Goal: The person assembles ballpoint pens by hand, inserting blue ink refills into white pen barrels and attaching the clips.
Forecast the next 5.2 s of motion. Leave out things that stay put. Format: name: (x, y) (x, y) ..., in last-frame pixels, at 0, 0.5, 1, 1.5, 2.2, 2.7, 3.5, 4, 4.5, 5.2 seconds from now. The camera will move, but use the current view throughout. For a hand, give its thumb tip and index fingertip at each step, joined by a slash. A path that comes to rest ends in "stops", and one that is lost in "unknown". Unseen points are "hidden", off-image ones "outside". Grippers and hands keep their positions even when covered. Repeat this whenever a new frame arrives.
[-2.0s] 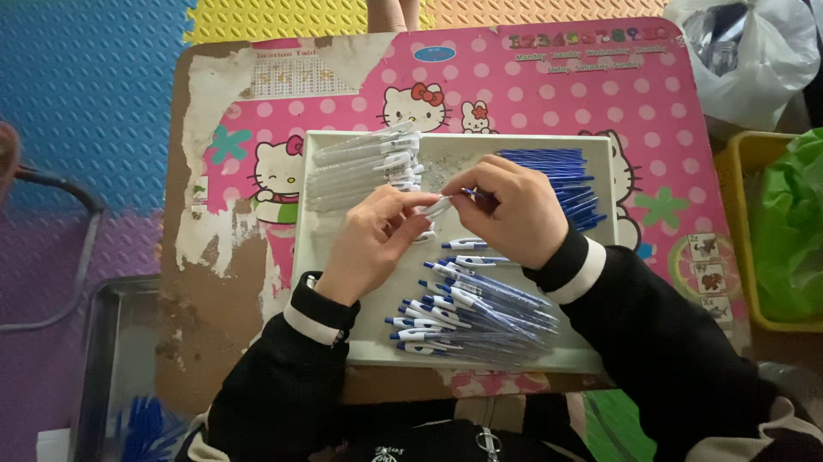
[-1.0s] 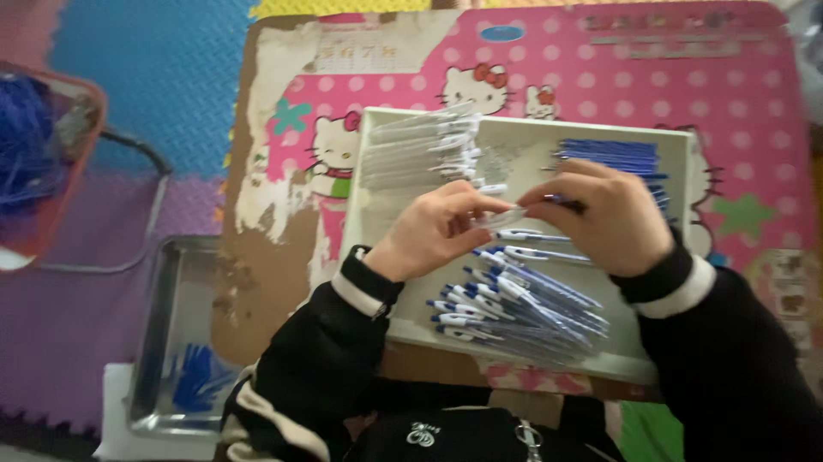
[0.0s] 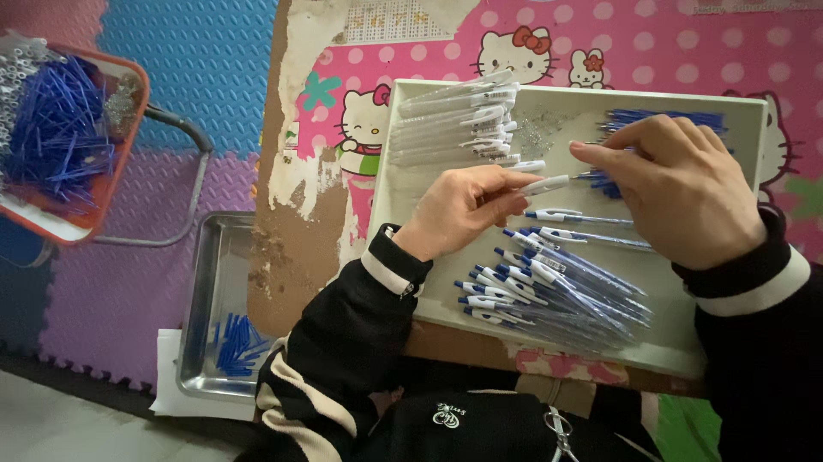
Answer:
white and clear pen barrel: (538, 187) (541, 195) (523, 169) (531, 177) (543, 187) (545, 190) stops
blue pen plunger: hidden hidden hidden hidden (593, 178) (591, 183) (615, 175) (606, 176) (597, 180) (589, 189)
left hand: (525, 198)/(542, 181) (532, 205)/(549, 185) (511, 186)/(531, 162) (519, 194)/(535, 167) (529, 200)/(545, 180) (530, 201)/(547, 181) (536, 201)/(553, 180) (536, 205)/(554, 182) stops
right hand: (622, 161)/(581, 150) (608, 183)/(574, 148) (712, 190)/(720, 180) (690, 209)/(687, 207) (616, 178)/(597, 163) (597, 187)/(601, 183) (626, 162)/(612, 151) (615, 177)/(634, 161) (606, 176)/(626, 180) (580, 192)/(586, 185)

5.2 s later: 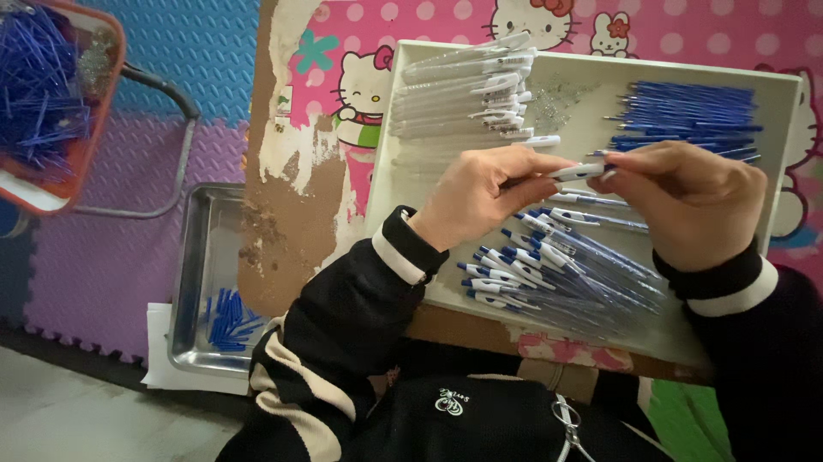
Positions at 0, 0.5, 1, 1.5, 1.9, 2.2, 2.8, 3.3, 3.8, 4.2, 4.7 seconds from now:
white and clear pen barrel: (572, 172) (579, 164) (600, 162) (579, 203) (588, 222) stops
blue pen plunger: (610, 168) (636, 154) (660, 148) (542, 194) stops
white and clear pen barrel: hidden hidden hidden hidden hidden (508, 147) (510, 139) (521, 144) (517, 152) (519, 158) (528, 147)
left hand: (555, 187)/(575, 164) (552, 187)/(572, 149) (555, 190)/(575, 163) (506, 139)/(511, 129) (493, 168)/(484, 158) (497, 160)/(485, 158) (506, 150)/(517, 122) (519, 157)/(520, 136) (525, 167)/(529, 147) (527, 170)/(533, 150) (533, 162)/(545, 135)
right hand: (600, 170)/(608, 163) (631, 149)/(637, 148) (666, 138)/(669, 137) (569, 216)/(564, 194) (600, 218)/(599, 207) (615, 197)/(609, 184) (579, 98)/(582, 107) (577, 136)/(576, 143) (566, 138)/(565, 148) (560, 152)/(559, 154) (698, 144)/(704, 134)

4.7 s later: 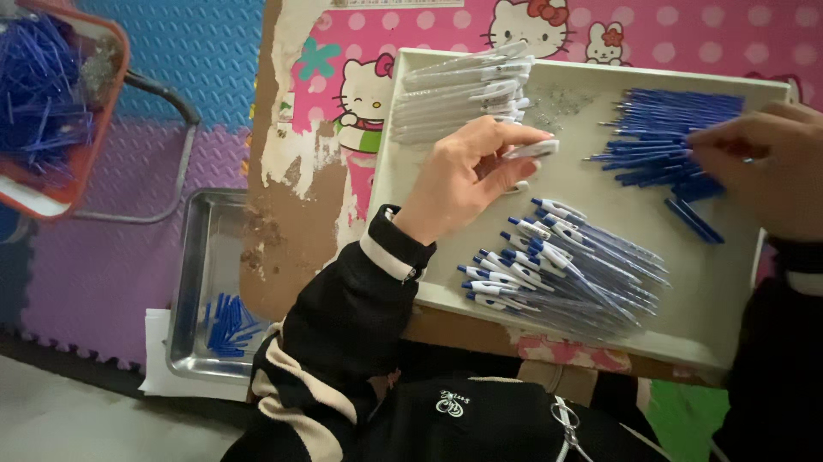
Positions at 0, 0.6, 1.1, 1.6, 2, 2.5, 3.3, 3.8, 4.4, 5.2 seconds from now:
white and clear pen barrel: (529, 151) (543, 153) (545, 157) (550, 163) (556, 161) (544, 150) (554, 175) (557, 176) (554, 173) (565, 181)
thin blue ink refill: hidden hidden (615, 145) (600, 158) (597, 155) hidden hidden hidden hidden hidden
blue pen plunger: hidden hidden hidden hidden hidden hidden (598, 173) (613, 166) (606, 161) (605, 174)
left hand: (534, 166)/(545, 140) (523, 165)/(551, 135) (526, 167)/(552, 139) (532, 173)/(558, 146) (545, 179)/(567, 141) (535, 167)/(556, 132) (545, 184)/(572, 158) (548, 188)/(573, 160) (546, 182)/(568, 153) (551, 194)/(573, 162)
right hand: (692, 149)/(698, 139) (680, 113)/(688, 121) (659, 124)/(662, 151) (620, 139)/(638, 164) (703, 116)/(709, 109) (625, 169)/(625, 161) (603, 176)/(612, 170) (600, 177)/(639, 145) (634, 146)/(618, 141) (604, 171)/(611, 165)

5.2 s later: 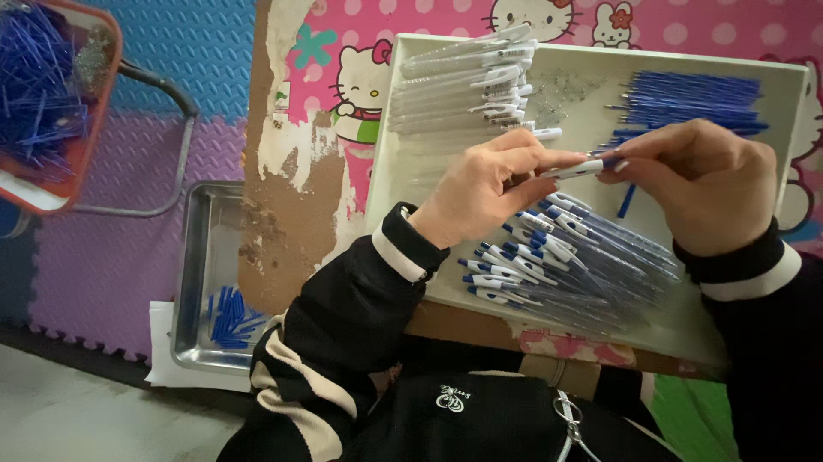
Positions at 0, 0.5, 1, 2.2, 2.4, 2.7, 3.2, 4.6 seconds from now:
white and clear pen barrel: (570, 171) (574, 173) (597, 157) (595, 159) (595, 159) (595, 159) (594, 164) (573, 238)
blue pen plunger: (612, 163) (609, 168) (647, 145) (646, 149) (645, 149) (646, 149) (640, 155) (517, 211)
left hand: (556, 185)/(579, 151) (559, 188)/(586, 155) (554, 178)/(572, 155) (555, 181)/(572, 160) (553, 182)/(571, 161) (554, 184)/(570, 159) (561, 180)/(570, 173) (502, 185)/(495, 169)
right hand: (611, 161)/(618, 154) (597, 172)/(612, 165) (650, 133)/(651, 144) (646, 143)/(652, 143) (646, 141)/(648, 144) (642, 141)/(640, 144) (636, 149)/(637, 147) (562, 268)/(541, 214)

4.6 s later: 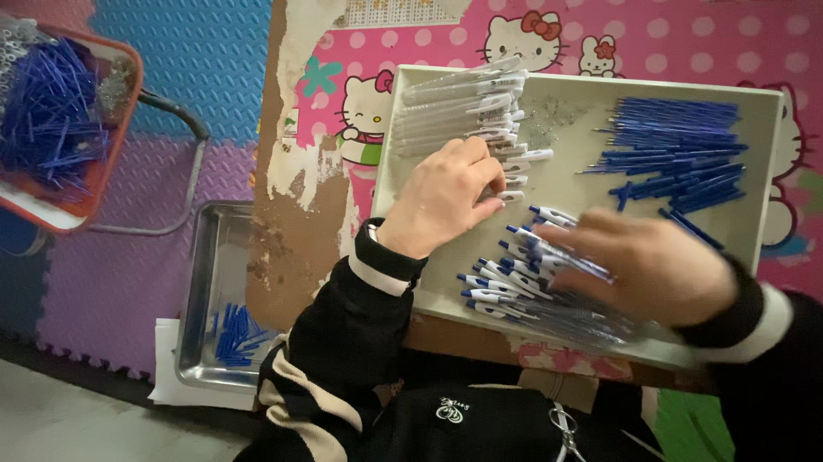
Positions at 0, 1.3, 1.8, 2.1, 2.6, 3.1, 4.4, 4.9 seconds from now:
white and clear pen barrel: (512, 164) (509, 158) (515, 160) (520, 164) (522, 174) (539, 171) (546, 174) (545, 176)
left hand: (498, 204)/(491, 189) (510, 167)/(506, 152) (515, 170)/(514, 156) (520, 173)/(519, 162) (527, 184)/(523, 171) (523, 180)/(539, 161) (528, 184)/(548, 163) (529, 187)/(547, 165)
right hand: (556, 282)/(535, 231) (567, 126)/(573, 128) (580, 145)/(585, 147) (571, 150)/(576, 157) (569, 157)/(576, 169) (634, 136)/(623, 115) (646, 147)/(655, 155) (636, 148)/(630, 166)

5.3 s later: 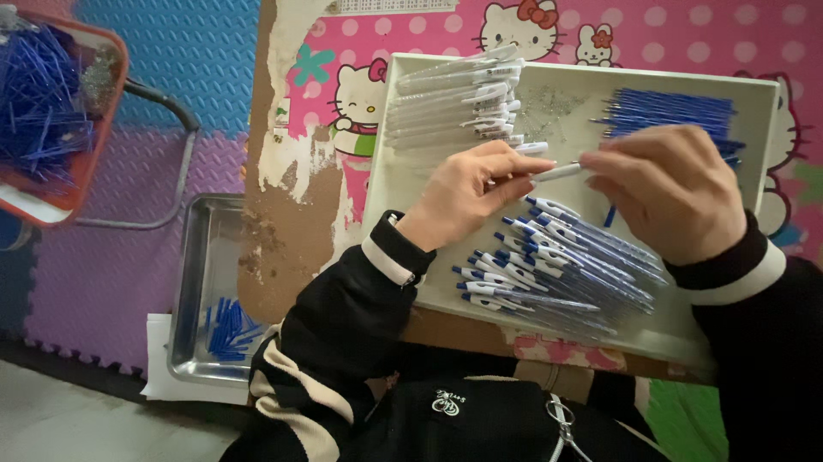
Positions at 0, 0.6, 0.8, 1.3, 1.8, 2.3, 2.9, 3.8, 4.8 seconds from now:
white and clear pen barrel: (550, 175) (551, 173) (548, 166) (552, 175) (555, 179) (556, 179) (558, 176) (555, 178) (580, 172)
blue pen plunger: hidden hidden (621, 184) (643, 165) (610, 169) (604, 173) (612, 164) (604, 167) (623, 160)
right hand: (591, 175)/(587, 161) (608, 172)/(592, 160) (630, 205)/(617, 197) (626, 173)/(649, 158) (633, 159)/(656, 158) (621, 167)/(644, 161) (626, 162)/(623, 153) (618, 151)/(617, 160) (628, 151)/(620, 157)

